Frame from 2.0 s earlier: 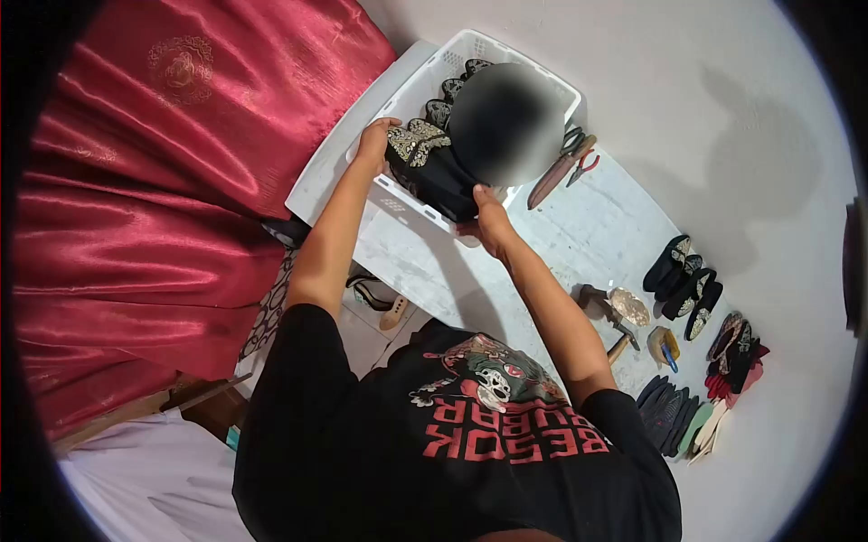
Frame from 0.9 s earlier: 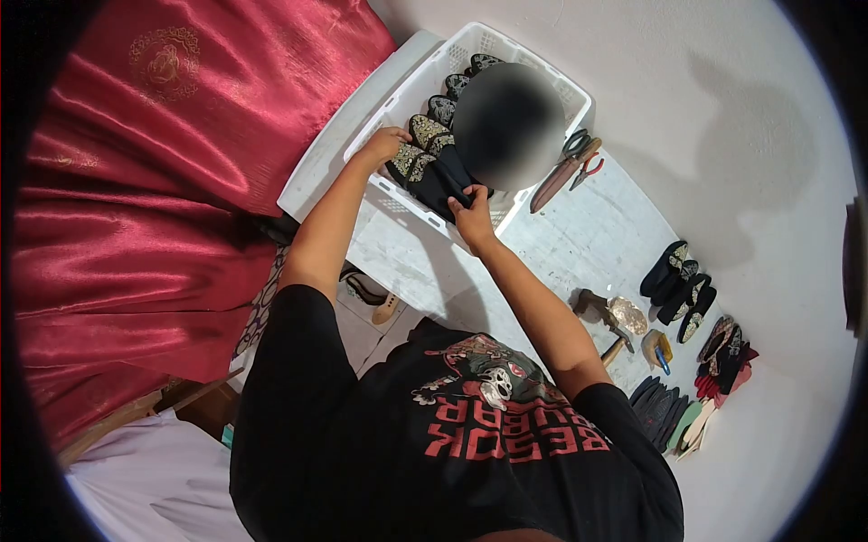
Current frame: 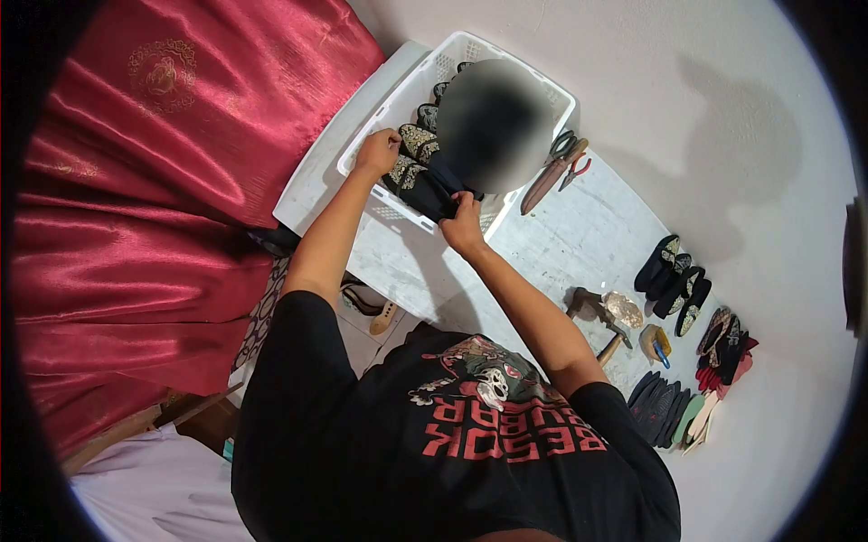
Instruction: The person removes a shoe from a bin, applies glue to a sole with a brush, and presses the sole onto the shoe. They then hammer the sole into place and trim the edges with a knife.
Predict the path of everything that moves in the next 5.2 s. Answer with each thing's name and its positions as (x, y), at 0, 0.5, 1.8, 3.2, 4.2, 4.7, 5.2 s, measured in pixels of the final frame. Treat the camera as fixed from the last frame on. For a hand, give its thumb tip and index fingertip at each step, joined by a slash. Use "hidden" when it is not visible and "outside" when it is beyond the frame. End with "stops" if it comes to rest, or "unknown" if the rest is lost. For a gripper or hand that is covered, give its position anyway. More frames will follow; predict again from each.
pair of black loafers with gold beaded toes: (423, 187) (422, 189) (437, 199) stops
black loafer with unsoled tan bottom: (677, 289) (677, 289) (677, 289) (671, 323) (657, 362) (622, 309) (603, 296)
left hand: (391, 146)/(397, 141) (392, 181)/(396, 172) (592, 373)/(600, 361) (674, 318)/(669, 332) (662, 370)/(672, 352) (623, 292)/(622, 268) (593, 256)/(584, 256)
right hand: (446, 220)/(457, 195) (445, 249)/(445, 225) (595, 371)/(592, 364) (663, 360)/(666, 358) (681, 369)/(672, 353) (639, 331)/(630, 324) (624, 315)/(620, 311)

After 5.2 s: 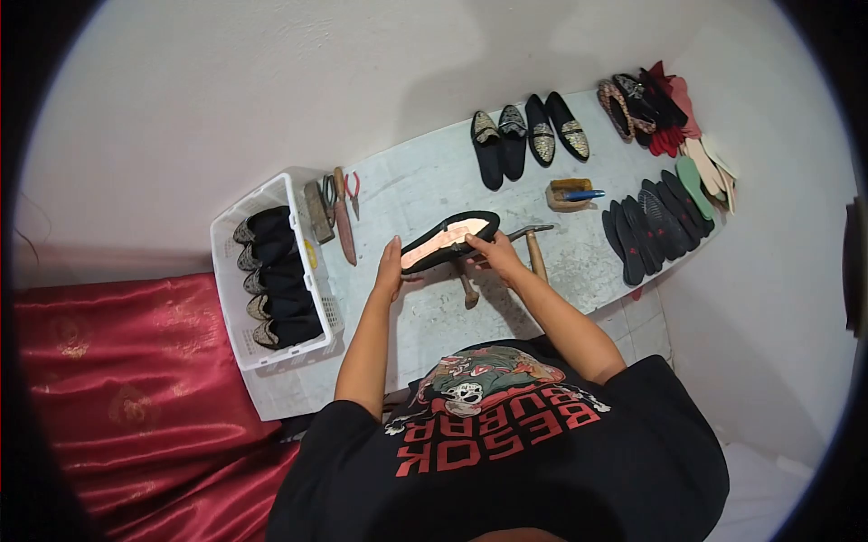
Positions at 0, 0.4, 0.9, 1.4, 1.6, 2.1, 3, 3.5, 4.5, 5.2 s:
black rubber sole: (627, 244) (627, 244) (627, 244) (627, 244) (627, 244) (627, 244) (632, 241) (635, 235) (565, 260) (561, 243)
left hand: (397, 237)/(406, 239) (394, 267)/(407, 268) (479, 319)/(484, 331) (531, 297)/(533, 306) (570, 272)/(571, 278) (626, 259)/(620, 248) (625, 250)/(613, 249) (629, 211)/(646, 221) (541, 246)/(576, 244) (541, 218)/(577, 229)
right hand: (466, 237)/(473, 233) (465, 236)/(477, 231) (487, 310)/(486, 304) (558, 297)/(556, 293) (595, 288)/(595, 279) (628, 270)/(634, 242) (647, 255)/(649, 237) (649, 250)/(647, 225) (590, 191)/(592, 197) (610, 184)/(598, 188)

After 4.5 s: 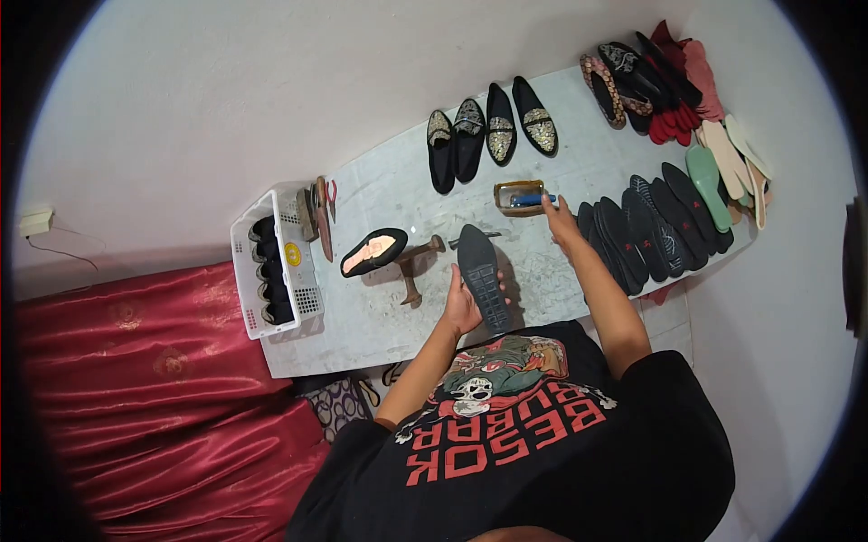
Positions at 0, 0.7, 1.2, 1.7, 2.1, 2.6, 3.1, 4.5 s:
black rubber sole: (483, 278) (473, 262) (481, 268) (473, 278) (475, 281) (497, 265) (496, 274) (564, 279)
blue-handled glue brush: (530, 201) (537, 197) (541, 193) (535, 199) (540, 204) (514, 210) (517, 225) (630, 274)
left hand: (448, 264)/(492, 262) (443, 237)/(485, 249) (450, 243)/(495, 252) (443, 255)/(487, 268) (446, 258)/(487, 271) (470, 234)/(512, 253) (474, 244)/(514, 266) (544, 251)/(587, 275)
right hand: (542, 195)/(558, 198) (559, 188)/(549, 191) (566, 187)/(554, 185) (558, 196)/(547, 191) (560, 202)/(553, 195) (517, 217)/(519, 203) (519, 235)/(524, 220) (631, 274)/(639, 261)

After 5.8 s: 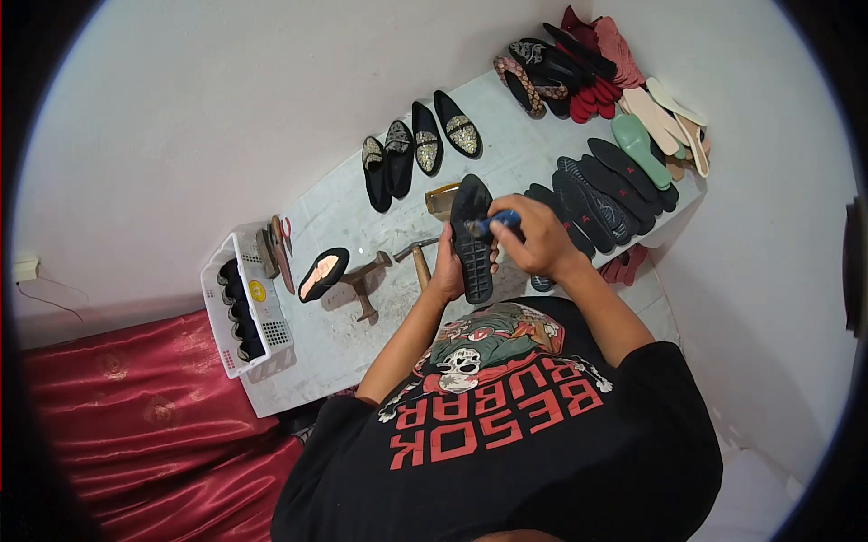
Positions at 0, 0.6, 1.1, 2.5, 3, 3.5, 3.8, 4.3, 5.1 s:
black rubber sole: (473, 240) (469, 238) (472, 239) (476, 234) (463, 234) (435, 238) (397, 263) (380, 255) (419, 238)
blue-handled glue brush: (495, 221) (483, 196) (479, 183) (487, 217) (471, 214) (453, 205) (459, 178) (454, 189) (424, 196)
left hand: (442, 221)/(490, 230) (443, 226)/(485, 228) (450, 226)/(488, 232) (453, 222)/(491, 227) (438, 222)/(477, 225) (410, 228)/(444, 222) (368, 255)/(406, 244) (352, 248)/(390, 240) (388, 228)/(428, 224)
right hand: (497, 227)/(497, 212) (487, 201)/(486, 186) (481, 196)/(483, 179) (491, 228)/(492, 211) (475, 225)/(477, 209) (455, 213)/(456, 199) (462, 177)/(467, 170) (457, 191)/(459, 181) (434, 197)/(431, 186)

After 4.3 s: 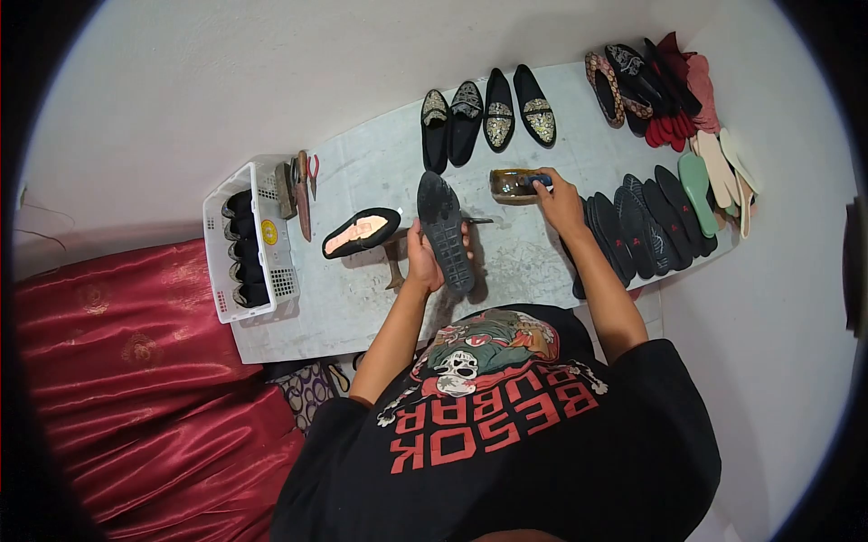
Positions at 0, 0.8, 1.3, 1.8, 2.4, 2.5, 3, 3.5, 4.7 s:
black rubber sole: (445, 233) (501, 229) (493, 239) (495, 235) (493, 238) (493, 236) (488, 234) (493, 234) (477, 227)
blue-handled glue brush: (534, 180) (552, 203) (551, 207) (550, 203) (515, 232) (527, 210) (520, 211) (543, 213) (524, 228)
left hand: (413, 217)/(459, 218) (470, 210)/(514, 217) (464, 221)/(508, 231) (465, 216)/(509, 225) (469, 216)/(508, 230) (467, 217)/(508, 231) (461, 211)/(503, 225) (468, 211)/(510, 228) (433, 208)/(488, 213)
right hand: (538, 184)/(540, 174) (563, 209)/(559, 193) (563, 216)/(561, 200) (562, 209)/(563, 195) (517, 241)/(521, 225) (532, 212)/(538, 198) (526, 211)/(528, 198) (553, 212)/(553, 201) (527, 228)/(528, 218)

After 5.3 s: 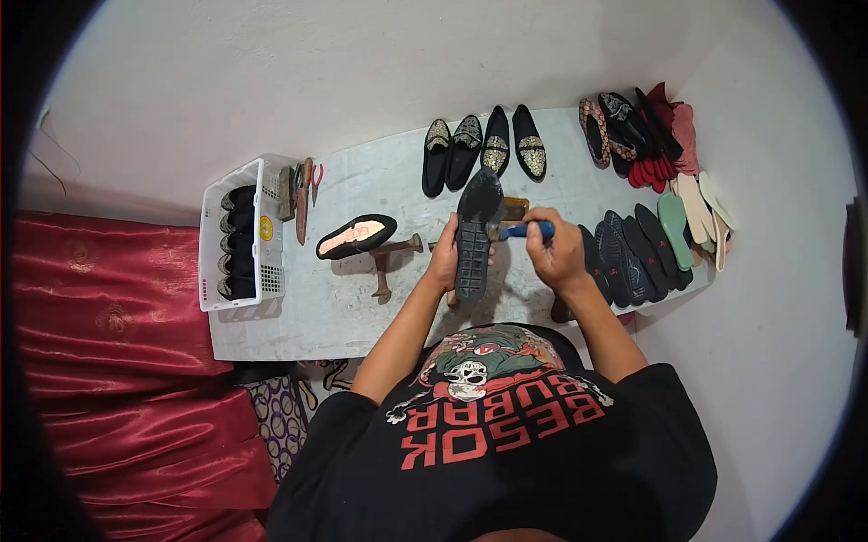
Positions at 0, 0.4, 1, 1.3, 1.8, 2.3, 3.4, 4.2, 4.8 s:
black rubber sole: (475, 236) (470, 232) (463, 235) (460, 231) (487, 239) (472, 236) (400, 277) (466, 287) (411, 271)
blue-handled glue brush: (521, 230) (491, 276) (487, 275) (496, 264) (516, 202) (561, 178) (519, 211) stops
left hand: (449, 212)/(488, 223) (441, 215)/(481, 226) (429, 218)/(471, 220) (429, 216)/(471, 215) (460, 220)/(498, 231) (446, 219)/(483, 227) (375, 268)/(409, 269) (459, 277)/(470, 270) (391, 287)/(409, 270)
right hand: (529, 227)/(530, 221) (495, 278)/(495, 266) (493, 277)/(494, 266) (503, 266)/(503, 257) (529, 206)/(529, 198) (575, 186)/(576, 178) (531, 204)/(540, 198) (518, 239)/(507, 256) (439, 238)/(441, 253)

